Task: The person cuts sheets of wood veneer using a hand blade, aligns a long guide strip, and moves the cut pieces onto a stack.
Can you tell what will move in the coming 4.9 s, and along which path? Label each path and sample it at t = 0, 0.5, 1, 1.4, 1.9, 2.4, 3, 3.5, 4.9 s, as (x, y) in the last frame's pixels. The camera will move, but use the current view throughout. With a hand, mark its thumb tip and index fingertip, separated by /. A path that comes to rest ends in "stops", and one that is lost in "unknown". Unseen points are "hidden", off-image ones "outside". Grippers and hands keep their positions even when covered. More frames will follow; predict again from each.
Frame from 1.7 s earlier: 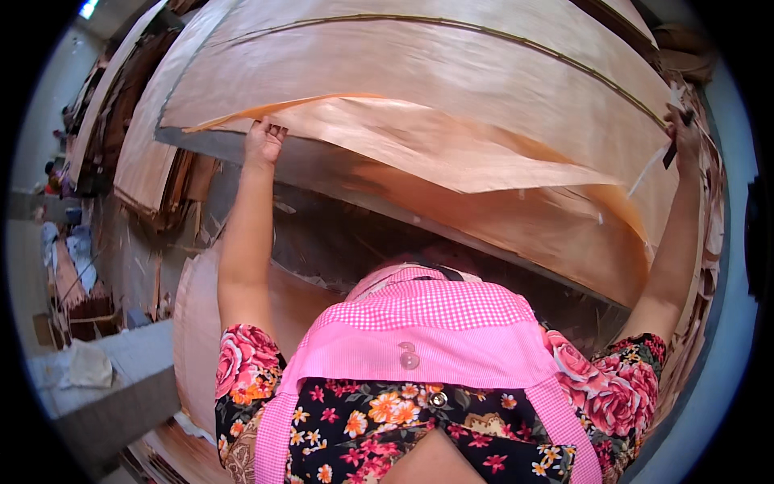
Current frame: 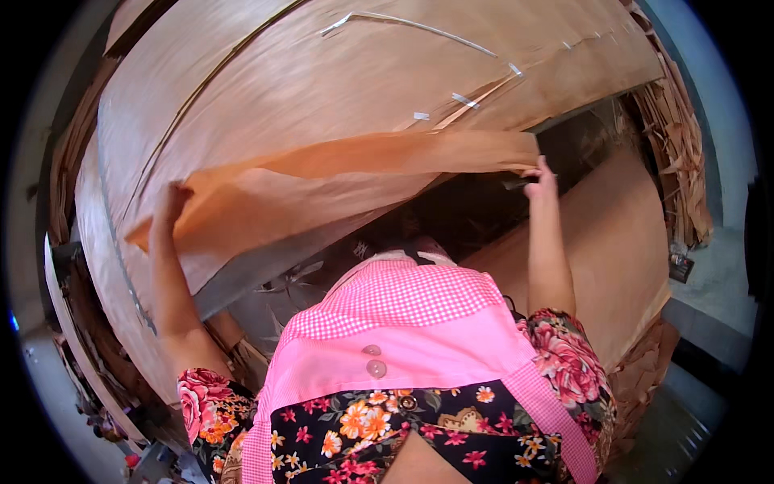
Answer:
long thin torn wood veneer piece: (345, 163) (277, 21) (288, 164) (334, 161) (290, 181) (342, 160) (377, 158) (379, 143) (394, 147)
black hand blade: (522, 180) outside (496, 102) (499, 124) (560, 82) outside (582, 78) (563, 37) (597, 94)
left hand: (191, 201)/(188, 198) (70, 146)/(70, 141) (160, 262)/(158, 240) (171, 292)/(167, 273) (233, 212)/(211, 206) (233, 240)/(216, 258) (238, 243)/(217, 256) (281, 184)/(255, 172) (374, 153)/(349, 123)
right hand: (528, 152)/(526, 159) outside (498, 73)/(496, 66) (498, 96)/(500, 95) (547, 63)/(545, 72) outside (572, 75)/(572, 69) (554, 35)/(562, 30) (592, 68)/(594, 75)

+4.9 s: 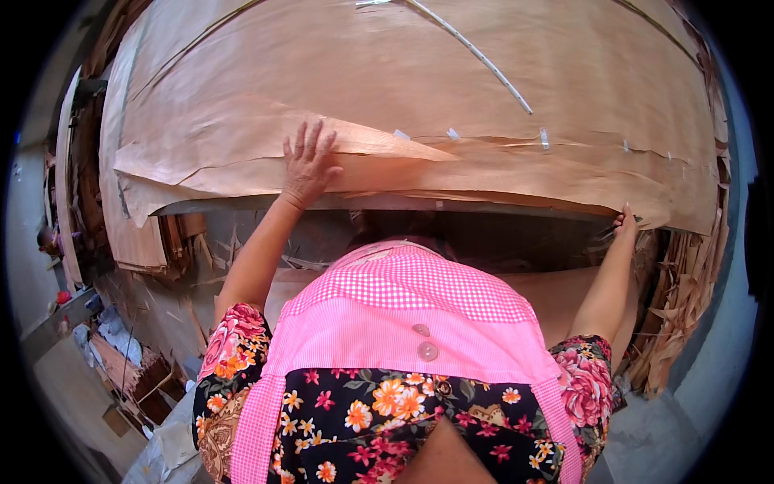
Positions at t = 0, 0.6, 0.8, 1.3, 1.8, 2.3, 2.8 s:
long thin torn wood veneer piece: (377, 162) (386, 153) (333, 153) (232, 166) (229, 141) (267, 134) (285, 111)
black hand blade: (614, 226) (499, 189) (497, 182) (333, 177) (388, 133) (385, 182) (461, 136)
left hand: (343, 167)/(335, 131) (420, 196)/(434, 166) (389, 186)/(398, 157) (166, 200)/(152, 207) (155, 155)/(152, 142) (166, 150)/(156, 133) (160, 138)/(157, 117)
right hand: (628, 201)/(626, 208) (493, 191)/(493, 179) (491, 185)/(491, 169) (329, 175)/(316, 154) (376, 134)/(383, 123) (376, 183)/(381, 169) (462, 149)/(472, 112)

